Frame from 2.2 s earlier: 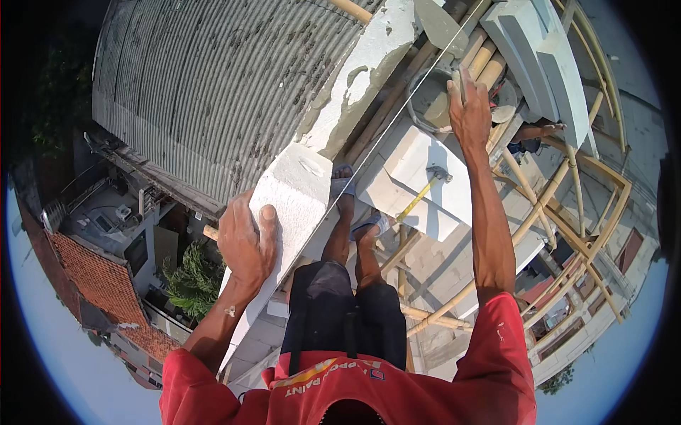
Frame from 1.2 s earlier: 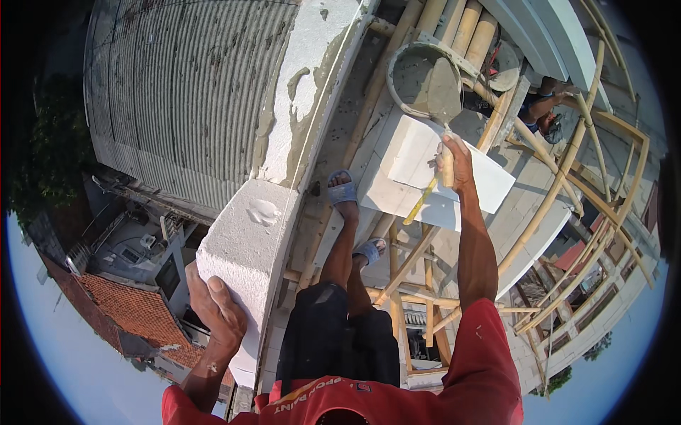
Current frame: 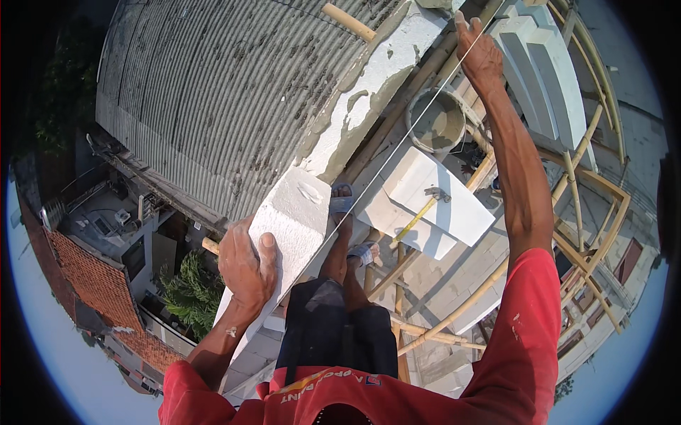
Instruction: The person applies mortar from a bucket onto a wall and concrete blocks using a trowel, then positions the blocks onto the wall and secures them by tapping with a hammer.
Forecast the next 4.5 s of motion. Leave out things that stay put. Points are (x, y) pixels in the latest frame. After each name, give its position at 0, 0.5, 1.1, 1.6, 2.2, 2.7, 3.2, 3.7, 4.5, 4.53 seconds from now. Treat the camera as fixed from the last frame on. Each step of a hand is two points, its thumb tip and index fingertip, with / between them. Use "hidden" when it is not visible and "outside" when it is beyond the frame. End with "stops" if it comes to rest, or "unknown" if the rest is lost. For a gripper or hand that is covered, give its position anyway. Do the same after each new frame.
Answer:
wooden-handled trowel: (438, 4) (475, 127) (434, 136) (455, 64) (425, 144) (430, 124) (452, 146) (437, 32) (495, 36) (496, 49)
left hand: (269, 234)/(255, 219) (261, 241)/(248, 225) (252, 244)/(242, 226) (252, 240)/(246, 227) (254, 241)/(242, 228) (245, 248)/(230, 227) (252, 240)/(245, 225) (266, 236)/(253, 223) (264, 242)/(248, 225) (265, 242)/(249, 225)
right hand: (465, 36)/(460, 14) (467, 146)/(469, 147) (432, 149)/(428, 157) (432, 96)/(434, 88) (407, 176)/(417, 170) (415, 134)/(422, 137) (449, 176)/(442, 173) (473, 78)/(471, 52) (483, 54)/(491, 55) (483, 72)/(489, 73)

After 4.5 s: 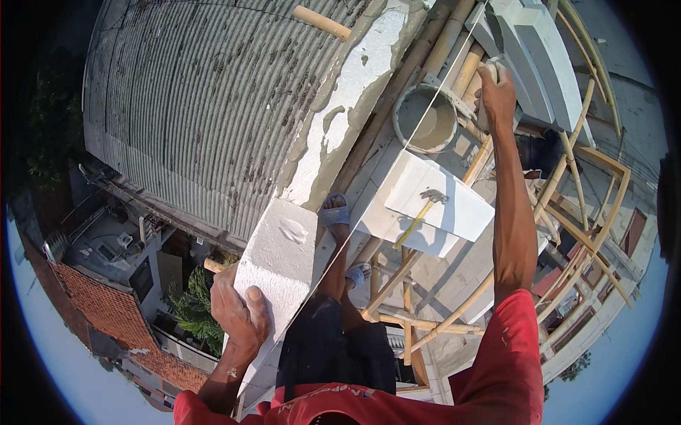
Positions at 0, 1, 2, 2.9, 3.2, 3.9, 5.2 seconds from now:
wooden-handled trowel: (494, 38) (449, 116) outside (473, 75) (456, 120) (428, 129) (443, 141)
left hand: (256, 286)/(240, 266) (245, 290)/(235, 266) (258, 282)/(244, 264) (251, 283)/(239, 267) (245, 283)/(235, 266) (228, 286)/(220, 269) (231, 278)/(222, 266)
right hand: (481, 65)/(487, 65) (460, 148)/(450, 142) (492, 23)/outside (469, 115)/(475, 105) (467, 140)/(465, 142) (436, 153)/(437, 158) (449, 172)/(452, 173)

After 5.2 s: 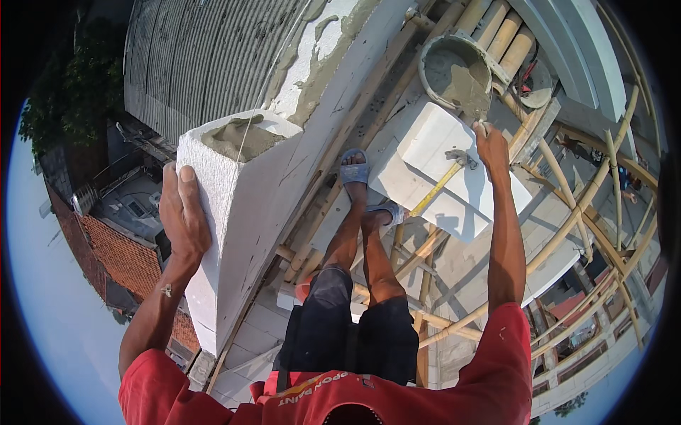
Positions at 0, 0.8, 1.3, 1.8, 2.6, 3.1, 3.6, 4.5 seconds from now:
wooden-handled trowel: (470, 101) (456, 95) (333, 169) (305, 171) (435, 66) stops
white concrete block: (424, 195) (424, 195) (424, 195) (424, 195) (424, 195) (424, 195) (424, 200) (415, 214)
left hand: (181, 171)/(187, 172) (179, 174)/(187, 174) (189, 168)/(192, 171) (192, 165)/(194, 167) (151, 178)/(154, 147) (251, 343)/(226, 273) (389, 145)/(380, 139) (381, 169)/(362, 167)
right hand: (473, 124)/(477, 130) (455, 132)/(446, 129) (362, 222)/(366, 201) (326, 239)/(335, 212) (461, 178)/(461, 186) (439, 200)/(430, 201) (477, 235)/(480, 246) (465, 246)/(467, 257)

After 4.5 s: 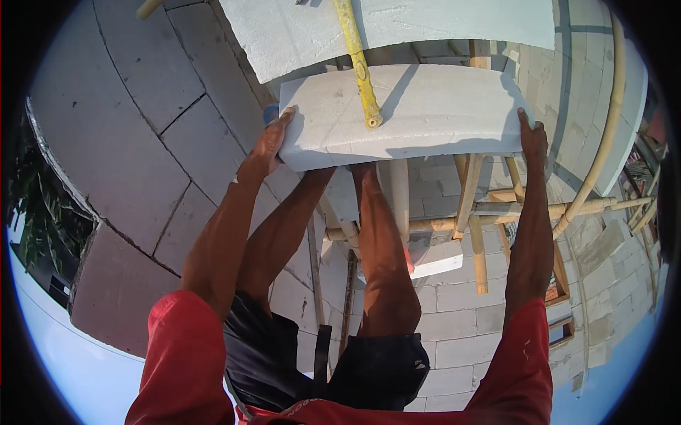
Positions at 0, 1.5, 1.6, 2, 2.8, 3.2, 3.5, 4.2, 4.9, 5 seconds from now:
white concrete block: (402, 117) (397, 103) (396, 102) (395, 118) outside hidden hidden hidden hidden hidden
left hand: (292, 107)/(291, 120) (327, 146)/(299, 89) (322, 143)/(307, 92) (314, 148)/(327, 107) outside unknown
right hand: (519, 110)/(533, 123) (470, 120)/(455, 82) (470, 120)/(456, 83) (473, 141)/(466, 104) outside unknown

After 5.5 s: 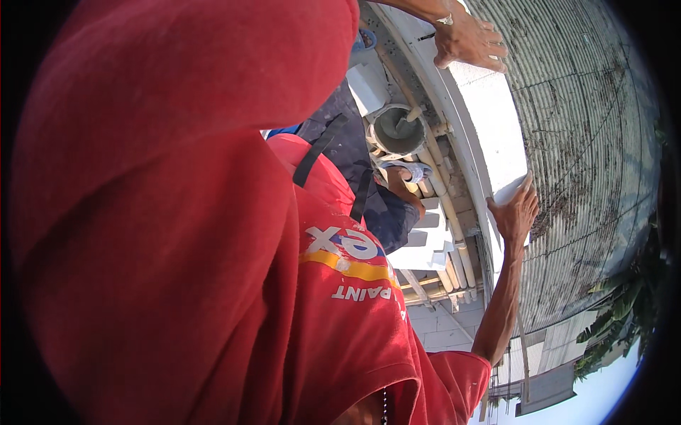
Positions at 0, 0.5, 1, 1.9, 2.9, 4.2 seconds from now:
yellow-handled claw hammer: hidden hidden hidden hidden (483, 254) (494, 263)
white concrete block: (492, 125) (478, 121) (475, 145) (516, 150) (494, 165) (495, 170)
left hand: (429, 68)/(496, 71) (417, 62)/(484, 63) (432, 57)/(486, 45) (470, 114)/(528, 140) (485, 160)/(515, 132) (482, 169)/(513, 146)
right hand: (493, 202)/(532, 174) (487, 198)/(530, 171) (452, 281)/(441, 272) (311, 122)/(305, 123) (465, 246)/(458, 240) (464, 244)/(467, 242)

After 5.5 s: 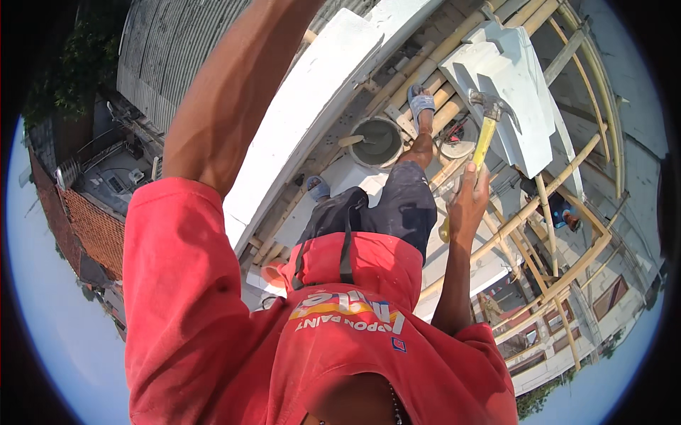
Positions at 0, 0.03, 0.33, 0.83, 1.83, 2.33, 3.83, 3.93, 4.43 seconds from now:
yellow-handled claw hammer: (482, 147) (477, 143) (451, 129) (342, 210) (300, 211) (389, 180) (322, 216) (340, 215) (330, 113)
white concrete block: (314, 90) (314, 90) (314, 90) (304, 121) (275, 161) (292, 133) (287, 137) (287, 137) (301, 113)
left hand: (411, 16)/outside (407, 14)/outside (257, 127)/(238, 99) (247, 206)/(235, 180) (244, 204)/(233, 176) (269, 180)/(250, 139) (254, 176)/(246, 145) (269, 145)/(258, 115) (300, 144)/(285, 93)
right hand: (472, 165)/(468, 161) (470, 163)/(466, 159) (443, 157)/(445, 151) (346, 216)/(346, 222) (290, 204)/(292, 209) (386, 187)/(381, 187) (316, 219)/(318, 227) (329, 226)/(337, 229) (337, 143)/(348, 126)

